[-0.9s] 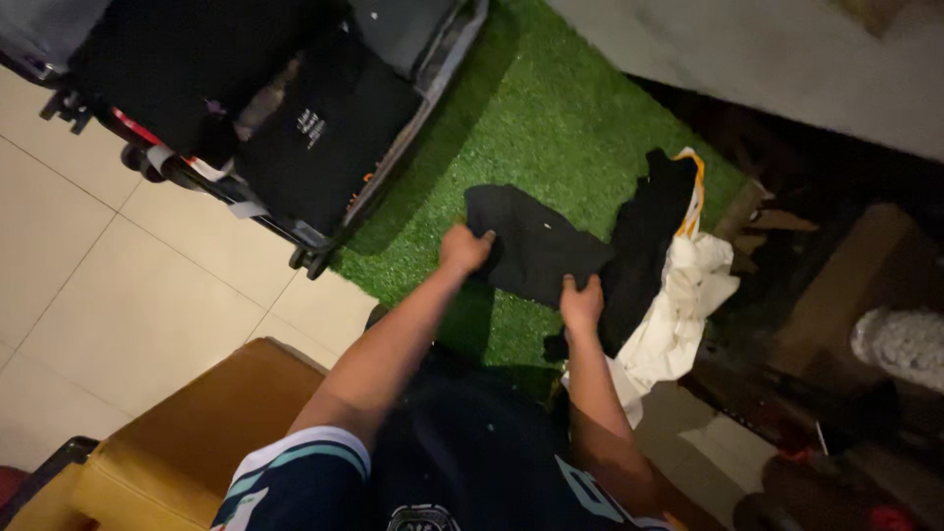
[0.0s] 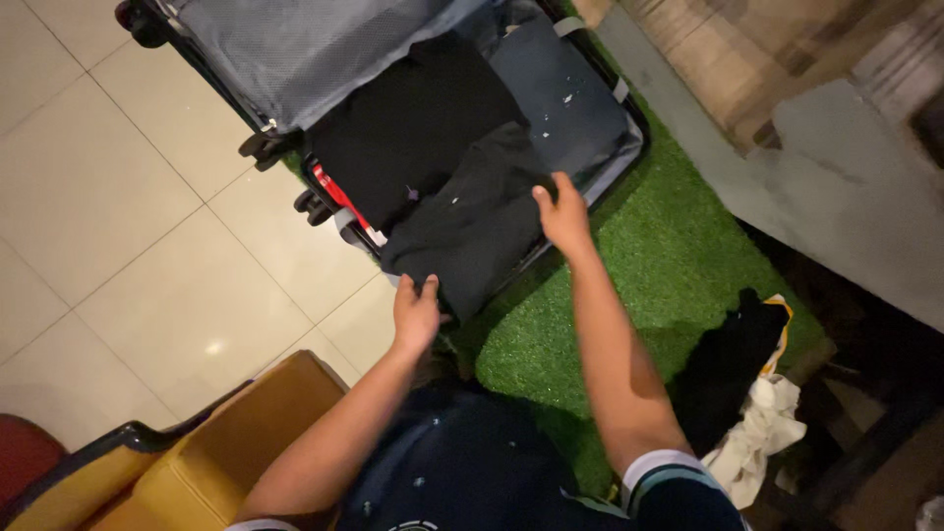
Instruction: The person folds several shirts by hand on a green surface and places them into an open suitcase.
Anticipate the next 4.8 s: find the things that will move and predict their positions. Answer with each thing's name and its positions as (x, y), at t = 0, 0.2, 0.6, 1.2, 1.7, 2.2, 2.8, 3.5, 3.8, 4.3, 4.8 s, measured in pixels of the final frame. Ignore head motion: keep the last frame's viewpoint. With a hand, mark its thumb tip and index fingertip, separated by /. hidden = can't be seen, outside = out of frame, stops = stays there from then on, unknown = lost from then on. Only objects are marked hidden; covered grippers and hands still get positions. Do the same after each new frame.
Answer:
folded dark gray shirt: (469, 221) (475, 224) (471, 224) (486, 213) stops
black T-shirt: (726, 369) (726, 369) (726, 369) (726, 369) (726, 369) (618, 406) (582, 383) (549, 447) (521, 452) (438, 468) (377, 487)
left hand: (432, 282)/(430, 286) (426, 275)/(421, 271) (484, 287)/(473, 223) (488, 290)/(482, 220) (570, 340)/(572, 327) (633, 384)/(611, 385) (541, 351)/(571, 326) (532, 487)/(537, 467) (486, 455)/(482, 432) (382, 501)/(403, 465) (312, 486)/(330, 477)
right hand: (538, 187)/(553, 173) (544, 194)/(561, 182) (467, 212)/(494, 162) (517, 237)/(538, 197) (689, 423)/(712, 433) (632, 461)/(650, 457) (660, 469)/(708, 469) (554, 441)/(558, 420) (504, 448)/(502, 445) (387, 501)/(394, 467) (379, 500)/(377, 481)

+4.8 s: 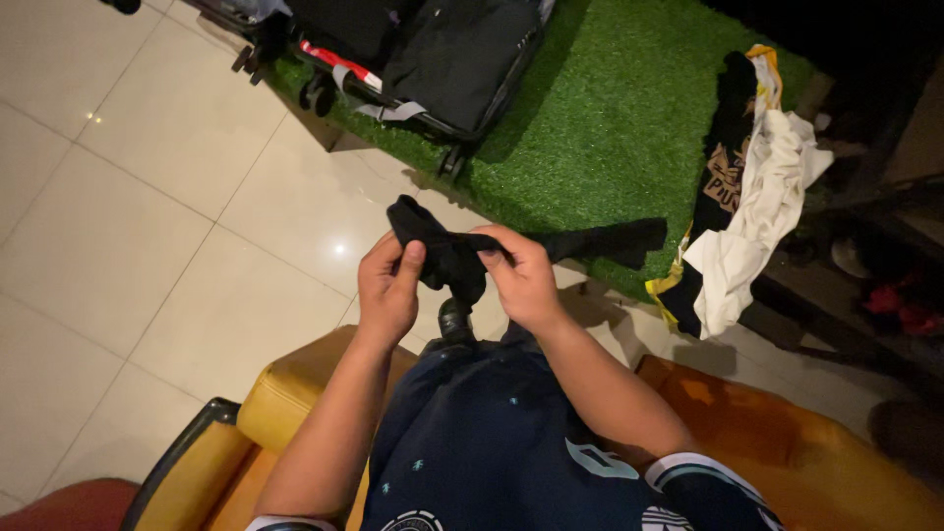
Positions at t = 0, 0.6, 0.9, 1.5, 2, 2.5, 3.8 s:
black T-shirt: (472, 254) (493, 273) (463, 290) (445, 254) (418, 198) (592, 153) (622, 224)
left hand: (421, 244)/(431, 250) (447, 288)/(455, 272) (392, 312)/(372, 311) (274, 225)/(282, 198) (222, 89)/(226, 88) unknown
right hand: (480, 248)/(471, 239) (496, 297)/(514, 261) (523, 276)/(525, 256) (614, 256)/(620, 233) (628, 297)/(633, 280) (697, 316)/(690, 315) (799, 137)/(800, 141)

